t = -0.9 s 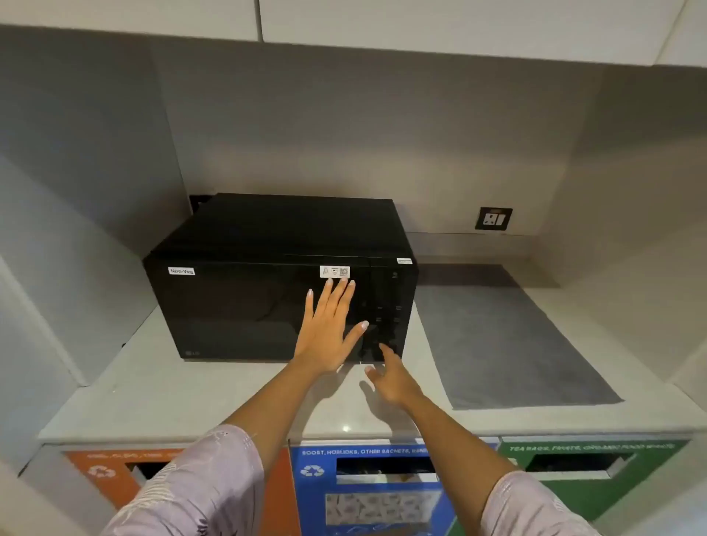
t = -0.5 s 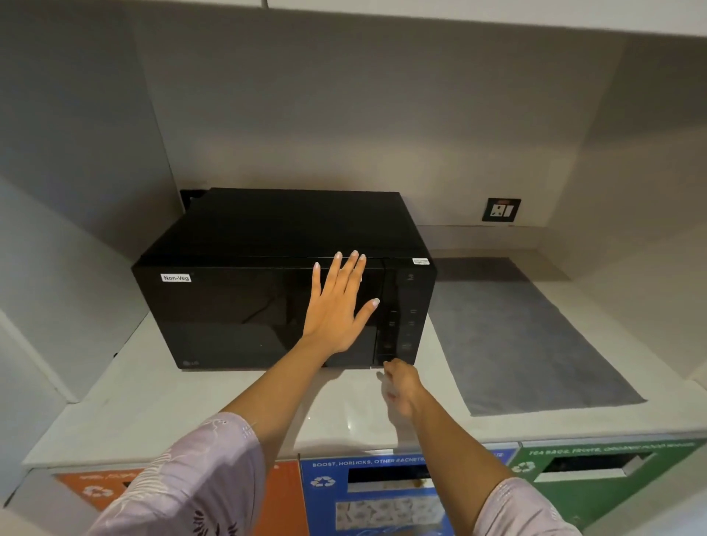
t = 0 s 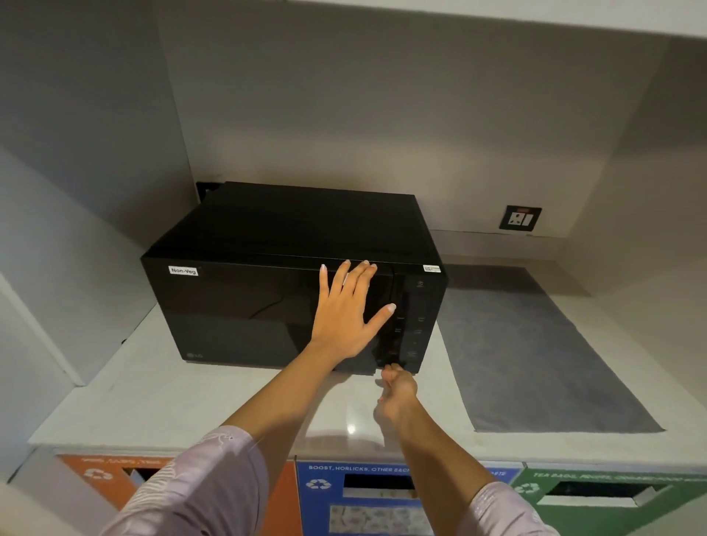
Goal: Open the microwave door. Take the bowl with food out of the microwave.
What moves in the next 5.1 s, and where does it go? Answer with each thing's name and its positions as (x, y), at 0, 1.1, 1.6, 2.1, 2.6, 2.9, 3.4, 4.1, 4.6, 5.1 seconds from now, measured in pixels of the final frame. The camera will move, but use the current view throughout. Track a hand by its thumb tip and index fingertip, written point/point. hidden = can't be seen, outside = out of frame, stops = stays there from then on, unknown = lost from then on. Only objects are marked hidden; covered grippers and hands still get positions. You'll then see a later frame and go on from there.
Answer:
black microwave door: (271, 317) (102, 452) (76, 441) (60, 427) stops
glass bowl with orange food: hidden (293, 283) (293, 283) (293, 283) (293, 283) (294, 282) (293, 284) (289, 342) (381, 395) (492, 374)
left hand: (391, 303)/(372, 268) (157, 348)/(120, 289) (125, 360)/(115, 293) (213, 330)/(195, 306) (269, 288)/(260, 280) (280, 278)/(273, 271) (284, 289)/(283, 281) (279, 354)/(273, 332) (370, 410)/(360, 384) (481, 385)/(469, 365)
right hand: (387, 372)/(382, 368) (153, 384)/(134, 369) (107, 397)/(103, 386) (226, 357)/(226, 333) (314, 298)/(318, 283) (311, 282)/(318, 271) (310, 284)/(304, 276) (316, 342)/(315, 341) (408, 401)/(409, 401) (524, 386)/(524, 385)

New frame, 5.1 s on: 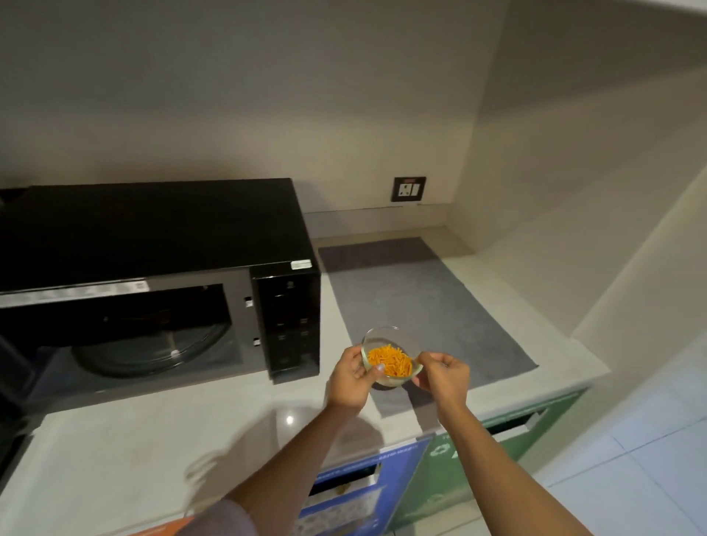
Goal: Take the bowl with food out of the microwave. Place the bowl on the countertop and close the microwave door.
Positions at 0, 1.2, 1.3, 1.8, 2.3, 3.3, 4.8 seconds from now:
black microwave door: (9, 448) (9, 448) (9, 448) (9, 448) (9, 448) outside (68, 379)
glass bowl with orange food: (390, 357) (420, 299) (421, 297) (410, 308) stops
left hand: (380, 371)/(369, 352) (418, 301)/(392, 286) (421, 297)/(398, 277) (368, 244)/(364, 205) (112, 279)/(85, 230) (9, 375)/outside (158, 299)/(140, 256)
right hand: (420, 362)/(420, 361) (438, 304)/(444, 298) (440, 293)/(448, 286) (376, 206)/(370, 194) (124, 249)/(120, 209) (82, 312)/(92, 266) (187, 302)/(162, 251)

